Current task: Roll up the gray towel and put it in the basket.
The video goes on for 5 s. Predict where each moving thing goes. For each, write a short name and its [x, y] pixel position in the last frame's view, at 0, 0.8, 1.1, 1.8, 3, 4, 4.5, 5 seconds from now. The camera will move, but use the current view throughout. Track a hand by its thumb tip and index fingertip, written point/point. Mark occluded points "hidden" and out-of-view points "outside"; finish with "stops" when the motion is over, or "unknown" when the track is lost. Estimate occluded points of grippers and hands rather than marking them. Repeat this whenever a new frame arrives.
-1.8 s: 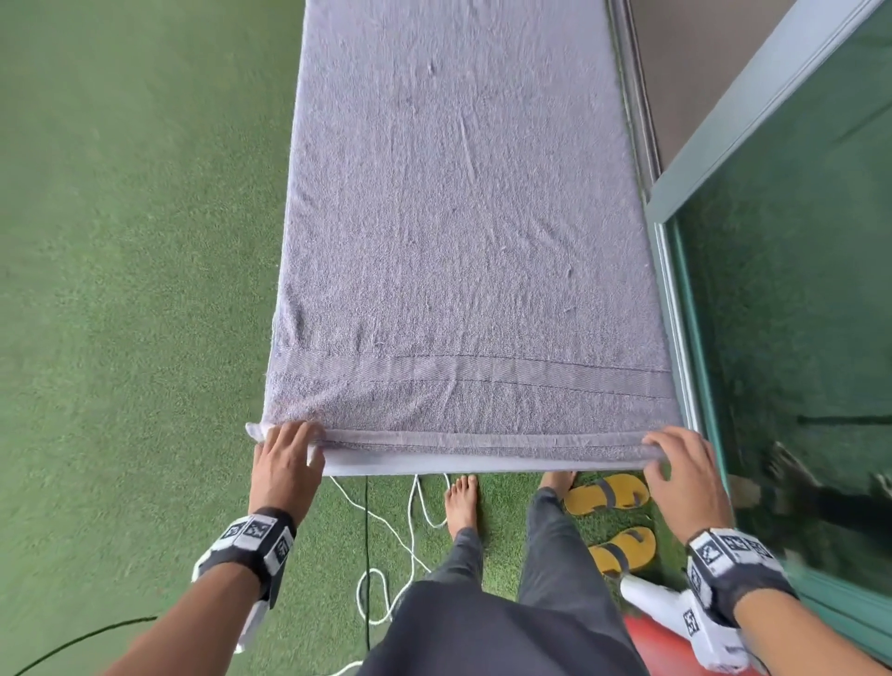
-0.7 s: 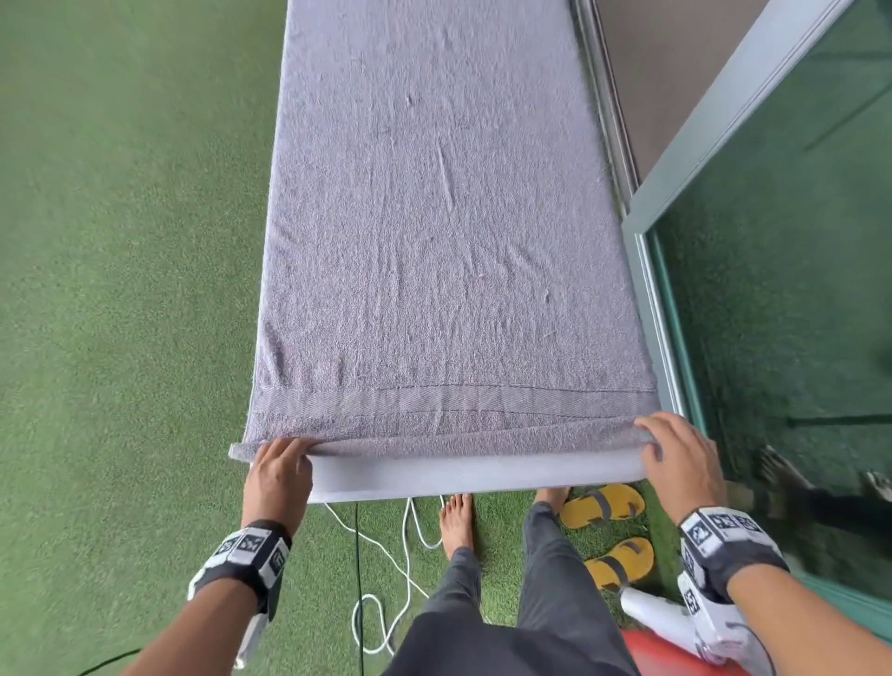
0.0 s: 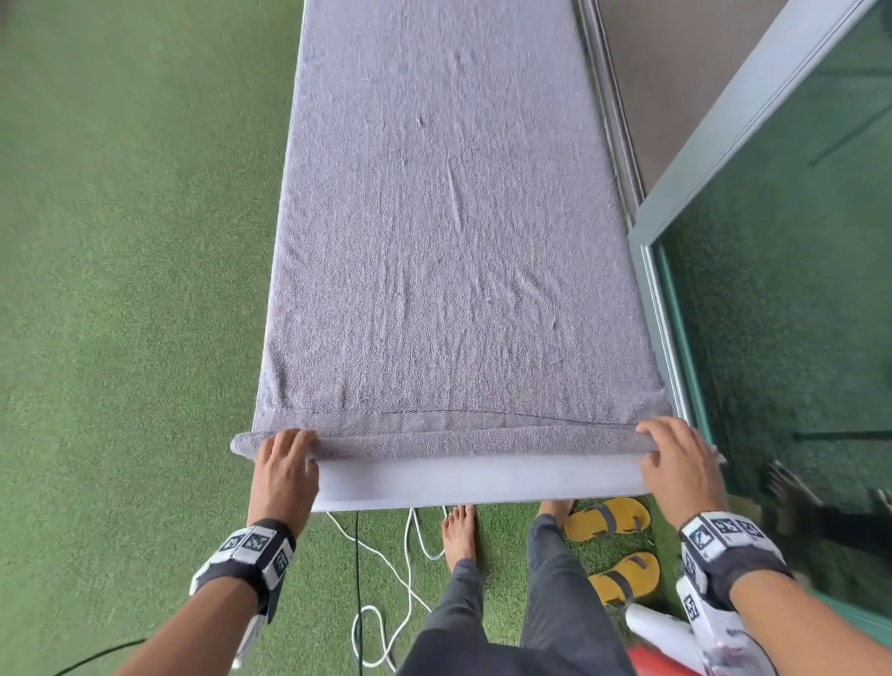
gray towel: [454, 237] [454, 221] [452, 215] [456, 230] [452, 222] [455, 212] [456, 214] [451, 274]
left hand: [305, 470]/[314, 449] [305, 454]/[317, 438] [295, 437]/[302, 416] [298, 451]/[304, 449] [325, 441]/[324, 419] [322, 368]/[331, 353] [297, 419]/[312, 404] [322, 504]/[332, 496]
right hand: [652, 464]/[641, 437] [644, 445]/[633, 420] [644, 431]/[639, 416] [643, 456]/[636, 448] [635, 441]/[621, 414] [636, 380]/[625, 350] [603, 407]/[590, 382] [630, 488]/[621, 462]

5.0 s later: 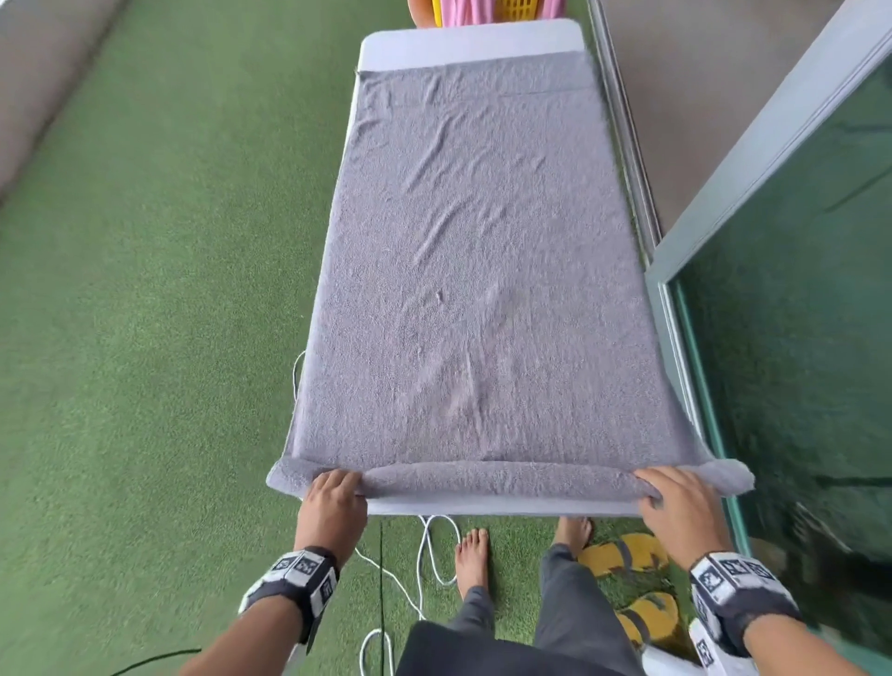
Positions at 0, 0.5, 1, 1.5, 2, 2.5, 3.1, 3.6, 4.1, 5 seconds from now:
gray towel: [481, 300] [486, 298] [484, 288] [483, 296] [482, 291] [483, 341] [484, 329] [482, 335] [484, 334] [480, 353]
left hand: [354, 505]/[364, 498] [374, 500]/[370, 456] [375, 476]/[383, 447] [378, 457]/[379, 442] [350, 462]/[363, 432] [372, 499]/[375, 492] [364, 481]/[367, 465] [355, 459]/[367, 451] [355, 453]/[367, 425] [357, 444]/[367, 425]
right hand: [645, 508]/[637, 482] [643, 508]/[639, 470] [648, 484]/[641, 458] [644, 465]/[636, 443] [624, 456]/[612, 427] [643, 505]/[638, 486] [643, 470]/[631, 441] [645, 462]/[631, 434] [645, 434]/[639, 402] [633, 436]/[617, 413]

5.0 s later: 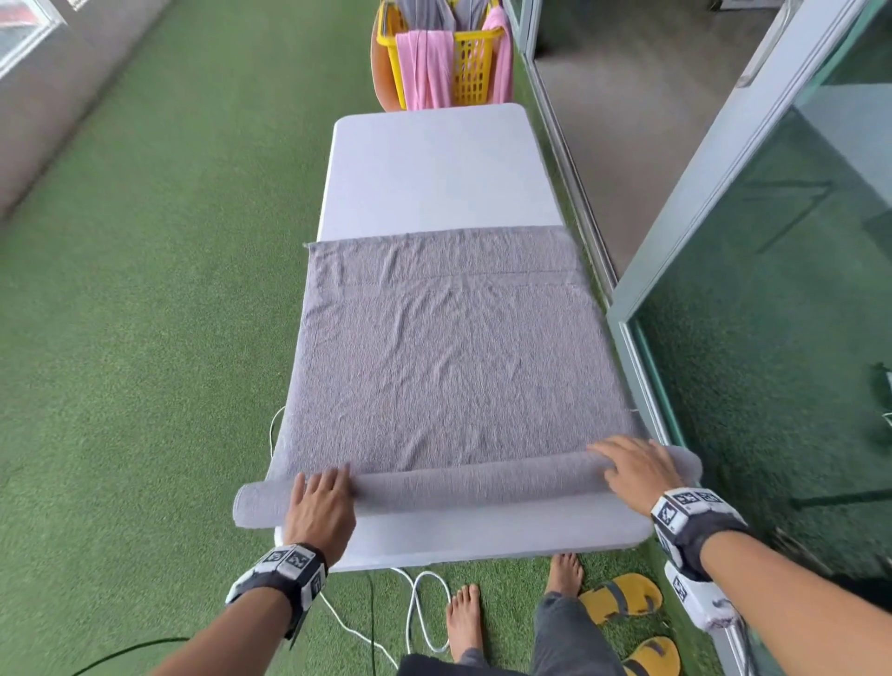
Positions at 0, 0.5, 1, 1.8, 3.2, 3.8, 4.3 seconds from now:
gray towel: [454, 397] [458, 406] [461, 415] [467, 445] [475, 475] [476, 475] [477, 462]
left hand: [339, 495]/[348, 476] [347, 490]/[343, 455] [341, 488]/[349, 452] [370, 518]/[368, 497] [371, 522]/[369, 496] [367, 479]/[361, 479] [358, 469]/[360, 445]
right hand: [603, 466]/[587, 446] [601, 465]/[595, 435] [614, 464]/[597, 436] [601, 513]/[593, 481] [604, 506]/[590, 464] [602, 474]/[590, 449] [597, 452]/[588, 422]

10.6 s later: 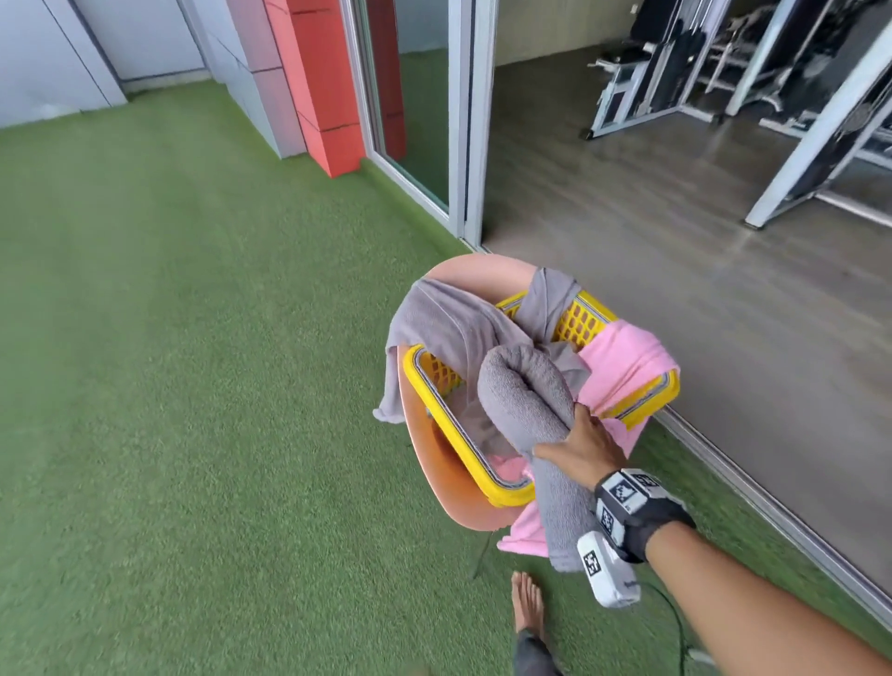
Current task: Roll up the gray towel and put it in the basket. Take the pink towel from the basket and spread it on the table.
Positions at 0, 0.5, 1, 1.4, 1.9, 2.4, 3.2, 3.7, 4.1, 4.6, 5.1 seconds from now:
pink towel: [524, 523] [524, 523] [524, 523] [590, 442] [598, 440] [610, 436] [482, 653] outside outside hidden hidden

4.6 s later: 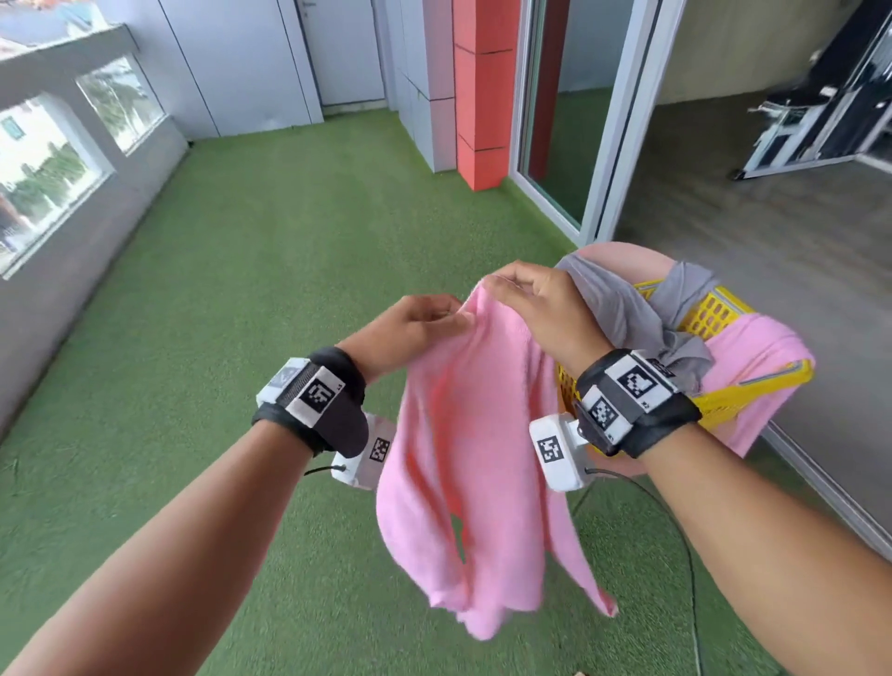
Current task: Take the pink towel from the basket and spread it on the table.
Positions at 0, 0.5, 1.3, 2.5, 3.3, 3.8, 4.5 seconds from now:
pink towel: [474, 453] [518, 395] [480, 440] [462, 418] [479, 409] [472, 389] [489, 384]
left hand: [473, 318]/[462, 337] [484, 251]/[462, 275] [471, 261]/[473, 292] [446, 236]/[439, 277] [485, 266]/[487, 304] [452, 221]/[450, 265] [456, 226]/[457, 261]
right hand: [486, 282]/[482, 292] [510, 285]/[522, 312] [487, 305]/[512, 339] [470, 296]/[489, 323] [486, 227]/[494, 260] [473, 273]/[524, 305] [503, 269]/[552, 303]

